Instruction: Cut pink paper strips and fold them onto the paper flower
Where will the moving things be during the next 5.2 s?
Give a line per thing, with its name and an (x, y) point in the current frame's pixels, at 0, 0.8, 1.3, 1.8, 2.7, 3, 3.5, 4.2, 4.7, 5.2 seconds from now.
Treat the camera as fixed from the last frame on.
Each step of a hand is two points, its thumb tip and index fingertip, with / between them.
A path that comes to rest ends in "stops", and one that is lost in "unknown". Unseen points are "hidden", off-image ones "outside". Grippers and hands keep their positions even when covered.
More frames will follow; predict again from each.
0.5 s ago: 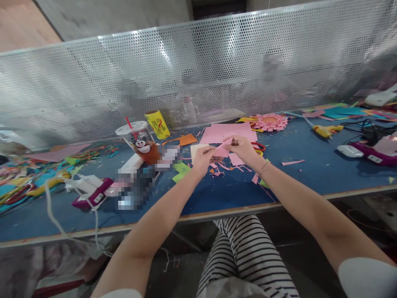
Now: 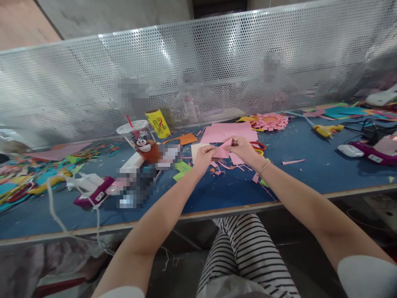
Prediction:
right hand: (223, 147)/(223, 143) (227, 142)/(228, 144) (228, 142)/(228, 142) (227, 143)/(229, 145) (228, 142)/(227, 145) (227, 142)/(228, 147) (224, 147)/(227, 152) (226, 144)/(229, 148) (226, 146)/(227, 149) (225, 151)/(219, 150)

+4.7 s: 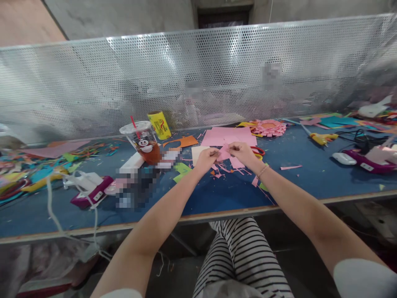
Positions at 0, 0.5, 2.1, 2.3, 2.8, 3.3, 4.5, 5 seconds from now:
small folded pink paper: (224, 153) (219, 155) (210, 140) (208, 139) (202, 138) stops
yellow and red scissors: (257, 152) (257, 152) (245, 146) (236, 150) (231, 155) (229, 159) (226, 158) (225, 158)
left hand: (223, 154)/(221, 155) (219, 152)/(215, 152) (209, 146)/(208, 145) (204, 142)/(205, 144) (202, 141)/(199, 139) (206, 142)/(202, 141) stops
right hand: (227, 150)/(227, 153) (226, 155)/(220, 153) (240, 146)/(246, 148) (230, 150)/(236, 149) (225, 158)/(228, 159) (220, 160)/(223, 162) (216, 161)/(217, 164) (215, 160)/(223, 167)

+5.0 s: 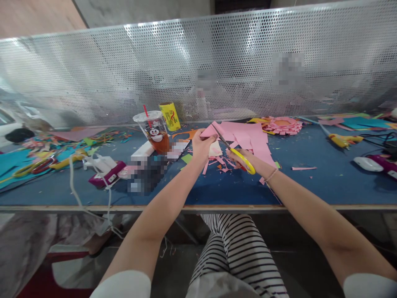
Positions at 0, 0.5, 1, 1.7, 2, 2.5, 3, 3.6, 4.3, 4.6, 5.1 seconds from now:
small folded pink paper: (211, 131) (210, 132) (209, 134) (211, 135) (211, 134) (213, 135) (214, 137) (216, 138) (221, 142) (226, 145) (230, 146)
yellow and red scissors: (234, 152) (233, 153) (234, 153) (235, 153) (234, 153) (236, 153) (236, 153) (237, 152) (250, 152) (265, 153) (265, 153)
left hand: (217, 136)/(211, 133) (214, 134)/(210, 134) (214, 135)/(211, 135) (218, 136)/(214, 136) (217, 136)/(213, 136) (218, 137)/(214, 138) (219, 137)/(216, 138) (222, 139)/(219, 140) (223, 142)/(220, 139) (227, 145)/(221, 143) (228, 143)/(223, 143)
right hand: (223, 153)/(230, 161) (222, 155)/(230, 163) (222, 154)/(232, 162) (222, 151)/(231, 161) (222, 153)/(232, 162) (223, 150)/(233, 161) (223, 151)/(233, 161) (225, 148)/(233, 160) (250, 149)/(254, 149) (240, 146)/(240, 144) (232, 149)/(236, 152)

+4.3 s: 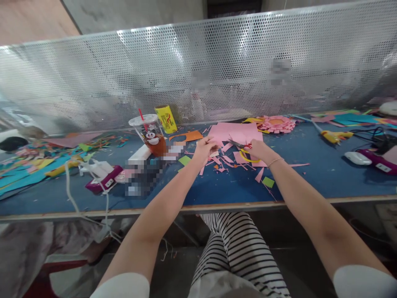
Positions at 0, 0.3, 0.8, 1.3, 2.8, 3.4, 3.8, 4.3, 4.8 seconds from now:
small folded pink paper: (216, 142) (221, 145) (226, 146) (224, 148) (227, 146) stops
yellow and red scissors: (246, 151) (259, 152) stops
left hand: (219, 143)/(216, 140) (222, 145)/(217, 143) (223, 143)/(219, 143) (222, 151)/(219, 142) (228, 149)/(227, 147) (227, 148)/(229, 146) (228, 147)/(226, 144) stops
right hand: (246, 149)/(250, 149) (236, 146)/(236, 144) (228, 149)/(231, 152) (226, 150)/(229, 150) (230, 146)/(230, 143) (232, 143)/(231, 142) (228, 148)/(229, 142) stops

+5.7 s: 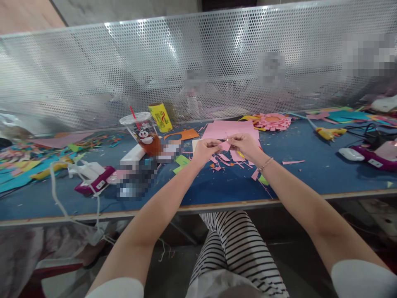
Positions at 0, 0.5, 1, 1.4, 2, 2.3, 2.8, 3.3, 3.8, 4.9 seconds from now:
right hand: (227, 141)/(226, 140) (227, 139)/(227, 141) (232, 133)/(229, 139) (228, 140)/(229, 143) (225, 142)/(224, 146) (225, 142)/(223, 145) (223, 148)/(224, 148) (224, 143)/(223, 144) (228, 139)/(228, 143) (228, 139)/(226, 145)

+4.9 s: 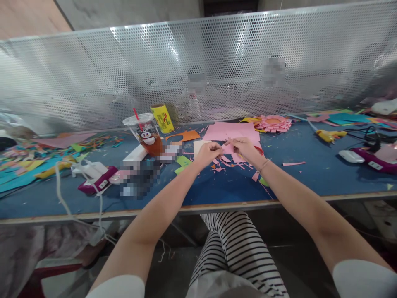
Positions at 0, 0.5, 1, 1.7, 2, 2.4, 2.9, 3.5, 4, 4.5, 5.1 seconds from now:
left hand: (226, 150)/(223, 153) (219, 145)/(219, 148) (227, 151)/(226, 144) (223, 147)/(222, 144) (222, 149)/(221, 146) (222, 147)/(220, 145) (221, 146)/(218, 144) (225, 147)/(223, 144) (222, 146)/(219, 149) (219, 147)/(220, 142) (224, 147)/(221, 142)
right hand: (229, 140)/(227, 146) (224, 148)/(226, 150) (225, 147)/(229, 149) (228, 148)/(228, 145) (228, 148)/(223, 145) (226, 146)/(223, 145) (225, 149)/(222, 142) (227, 144)/(226, 137) (228, 148)/(226, 139) (229, 146)/(228, 141) (226, 147)/(226, 142)

